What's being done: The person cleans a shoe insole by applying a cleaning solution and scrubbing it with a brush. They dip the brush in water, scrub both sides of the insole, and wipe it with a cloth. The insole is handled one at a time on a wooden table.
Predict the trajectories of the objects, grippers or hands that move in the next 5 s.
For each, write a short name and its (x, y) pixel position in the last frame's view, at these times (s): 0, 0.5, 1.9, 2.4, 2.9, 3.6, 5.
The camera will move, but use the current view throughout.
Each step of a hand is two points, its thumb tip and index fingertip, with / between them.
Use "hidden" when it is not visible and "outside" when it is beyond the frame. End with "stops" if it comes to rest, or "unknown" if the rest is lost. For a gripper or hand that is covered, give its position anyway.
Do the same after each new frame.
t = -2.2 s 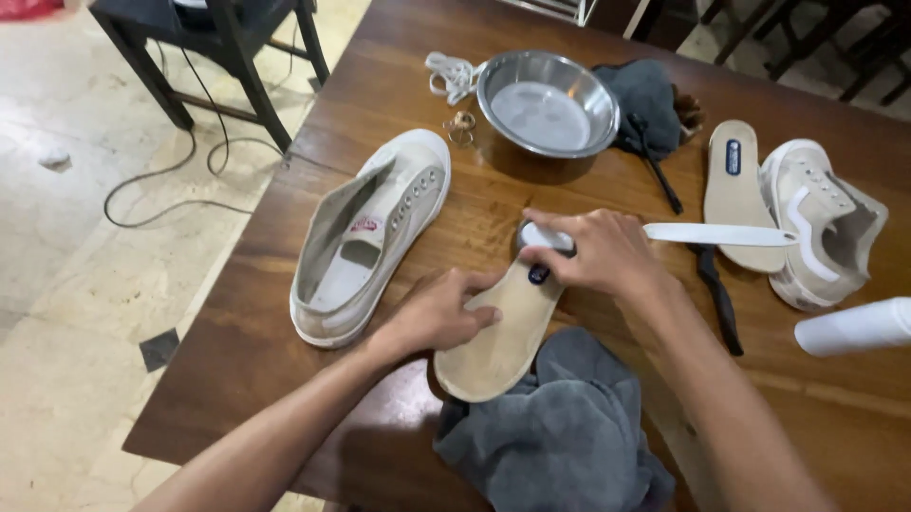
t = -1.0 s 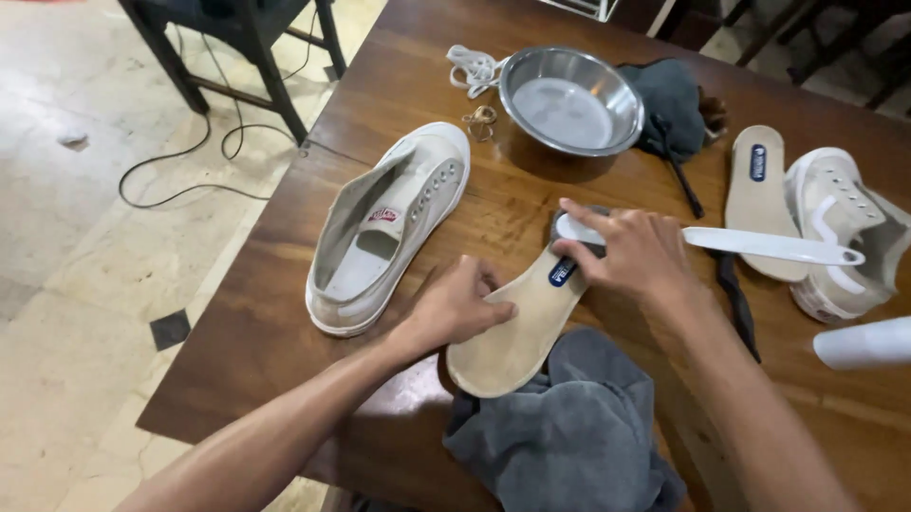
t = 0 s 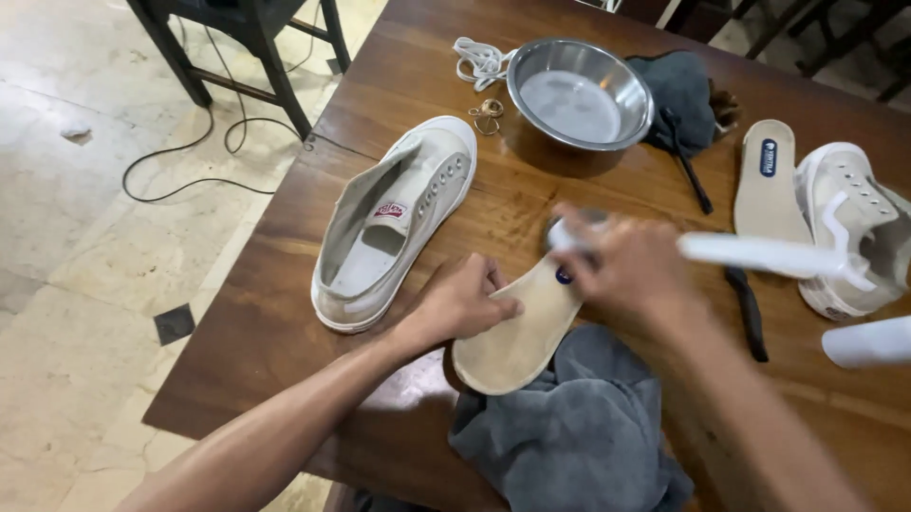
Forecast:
white long-handled brush with grey head: (695, 247) (737, 306) (719, 231) (667, 251) (681, 353) (696, 281) (697, 310)
left hand: (512, 310)/(501, 299) (527, 316)/(512, 251) (538, 342)/(530, 255) (539, 341)/(527, 255) (538, 342)/(528, 251) (540, 341)/(527, 253) (531, 333)/(528, 255)
right hand: (554, 264)/(546, 220) (607, 278)/(613, 226) (596, 213)/(598, 171) (550, 254)/(546, 209) (553, 327)/(550, 279) (570, 274)/(569, 228) (572, 305)/(568, 260)

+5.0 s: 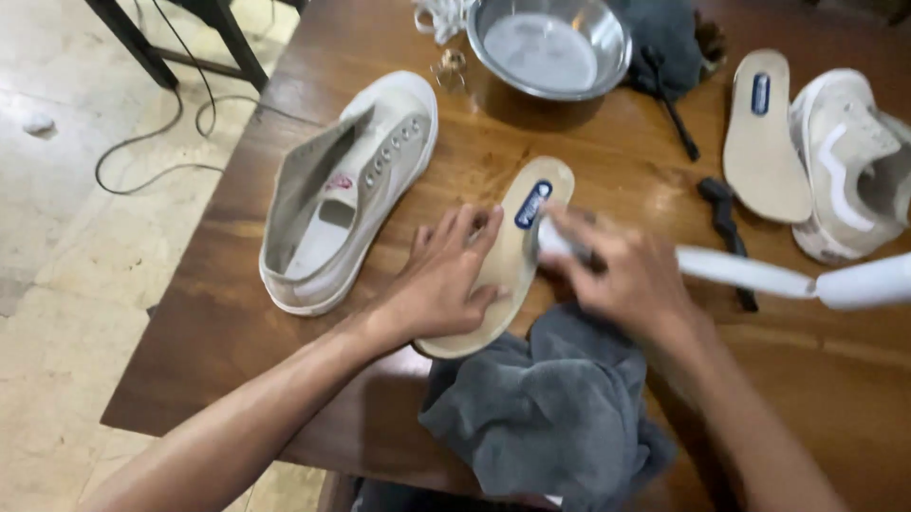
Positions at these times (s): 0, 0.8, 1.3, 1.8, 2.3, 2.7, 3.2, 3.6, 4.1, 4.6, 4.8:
beige insole with blue label: (507, 257) (505, 257) (504, 264) (543, 253) (564, 235) (546, 233) (537, 231) (532, 241) stops
white long-handled brush with grey head: (676, 260) (640, 328) (774, 295) (869, 275) (829, 294) (689, 295) (698, 265) (744, 262) (681, 276) (768, 249) (678, 276)
left hand: (503, 300)/(495, 217) (493, 285)/(492, 216) (482, 232)/(568, 214) (513, 228)/(557, 188) (517, 241)/(498, 233) (529, 292)/(502, 211) (513, 293)/(503, 216) (512, 293)/(499, 223) (509, 292)/(497, 225) (507, 292)/(493, 218) (505, 295)/(486, 223)
right hand: (544, 267)/(537, 218) (507, 343)/(495, 295) (643, 283)/(695, 183) (782, 256)/(866, 211) (754, 249)/(768, 220) (599, 292)/(574, 254) (616, 271)/(581, 239) (646, 262)/(605, 233) (609, 281)/(567, 252) (665, 256)/(631, 214) (610, 283)/(573, 253)

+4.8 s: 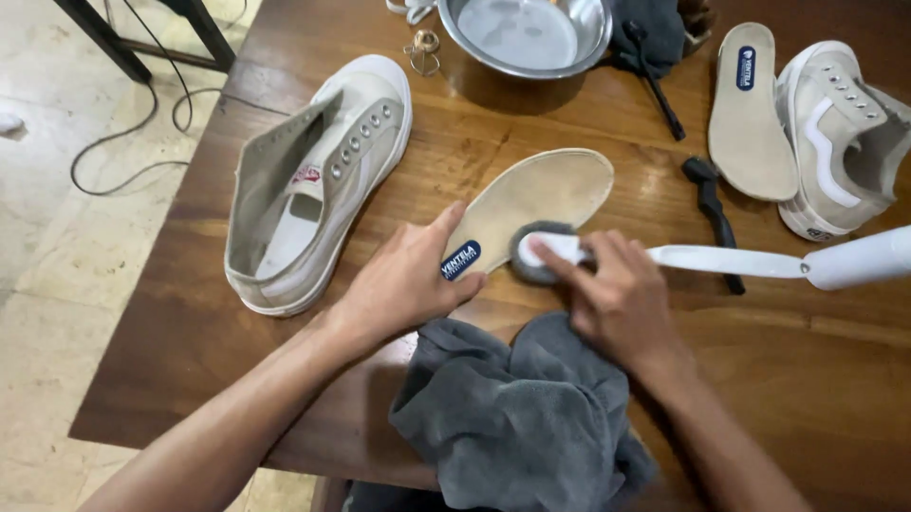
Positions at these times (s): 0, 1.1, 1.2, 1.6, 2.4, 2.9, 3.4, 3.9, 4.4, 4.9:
beige insole with blue label: (504, 220) (510, 226) (506, 230) (501, 237) (514, 230) (531, 250) (540, 247) (595, 196) (681, 214) (666, 272)
white long-handled brush with grey head: (659, 256) (687, 248) (652, 259) (685, 265) (774, 234) (760, 240) (746, 252) (745, 256) (800, 276) (784, 286)
left hand: (482, 280)/(462, 207) (472, 275)/(490, 207) (471, 275)/(503, 215) (469, 289)/(516, 231) (473, 284)/(514, 227) (489, 301)/(515, 251) (482, 295)/(507, 251) (474, 252)/(501, 222) (475, 233)/(500, 215) (493, 283)/(506, 261)
right hand: (591, 265)/(553, 236) (613, 239)/(588, 195) (589, 262)/(554, 215) (607, 254)/(562, 226) (714, 208)/(710, 146) (702, 200)/(735, 152) (689, 212)/(714, 158) (702, 205)/(726, 187) (759, 214)/(788, 209) (727, 251)/(767, 222)

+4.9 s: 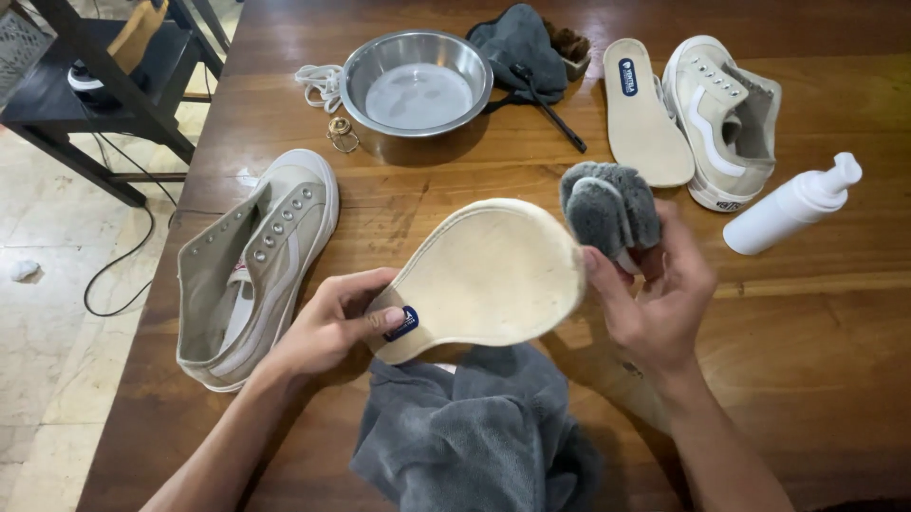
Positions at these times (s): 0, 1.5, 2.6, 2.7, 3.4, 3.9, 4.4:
beige insole with blue label: (470, 284) (422, 288) (325, 303) stops
white long-handled brush with grey head: (636, 267) (623, 269) (401, 357) (393, 364) (364, 386) stops
white pump bottle: (790, 208) (790, 208) (790, 208) (790, 208) (505, 277) (493, 280) (533, 242)
left hand: (408, 320)/(424, 297) (416, 324)/(374, 236) (372, 276)/(407, 295) (372, 279)/(398, 303) (383, 275)/(386, 311) (390, 278)/(389, 313) (390, 277)/(388, 313)
right hand: (580, 248)/(611, 216) (566, 233)/(588, 195) (764, 152)/(897, 152) (744, 173)/(862, 146) (463, 277)/(433, 250) (465, 281)/(430, 257) (504, 243)/(509, 203)

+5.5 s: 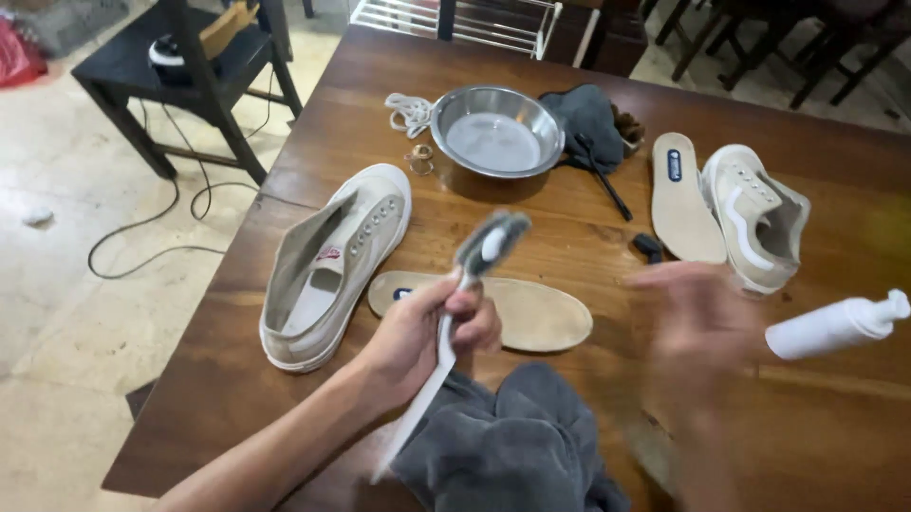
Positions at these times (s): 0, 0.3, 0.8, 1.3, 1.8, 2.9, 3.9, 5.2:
beige insole with blue label: (487, 307) (487, 307) (501, 309) (491, 279) (482, 284) (473, 289) (473, 293) (485, 291)
white long-handled brush with grey head: (446, 344) (547, 313) (605, 327) (739, 309) (601, 326) (629, 309) (649, 307) (639, 285)
left hand: (469, 270)/(458, 304) (551, 236)/(546, 287) (540, 324)/(545, 280) (472, 308)/(466, 285) (465, 313)/(467, 294) (468, 325)/(461, 300) (465, 327)/(458, 318) (472, 334)/(457, 322)
right hand: (681, 266)/(692, 265) (560, 323)/(553, 307) (593, 312)/(581, 287) (711, 287)/(714, 266) (573, 316)/(554, 282) (603, 294)/(598, 287) (605, 286)/(595, 272) (603, 266)/(599, 258)

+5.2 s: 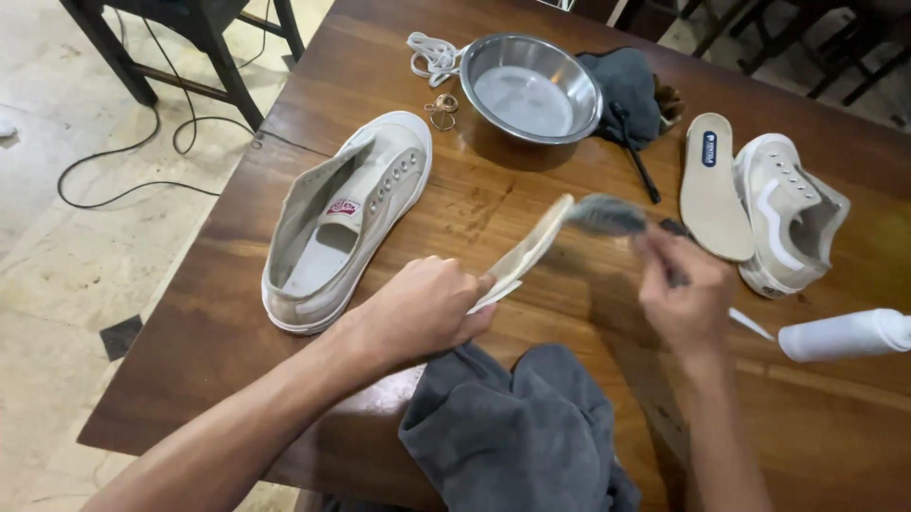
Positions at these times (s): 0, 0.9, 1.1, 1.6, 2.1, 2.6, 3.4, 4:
white long-handled brush with grey head: (676, 273) (648, 336) (693, 310) (673, 299) (697, 298) (633, 328) (679, 312) (673, 309)
left hand: (492, 311)/(475, 297) (489, 314)/(494, 290) (492, 316)/(504, 281) (490, 316)/(506, 286) (487, 313)/(500, 292) (484, 302)/(529, 260) (486, 307)/(536, 274) (487, 306)/(513, 280)
right hand: (639, 250)/(634, 241) (591, 303)/(591, 278) (633, 284)/(630, 259) (632, 283)/(633, 268) (659, 267)/(701, 247) (607, 305)/(616, 249) (633, 289)/(580, 264) (609, 280)/(568, 263)

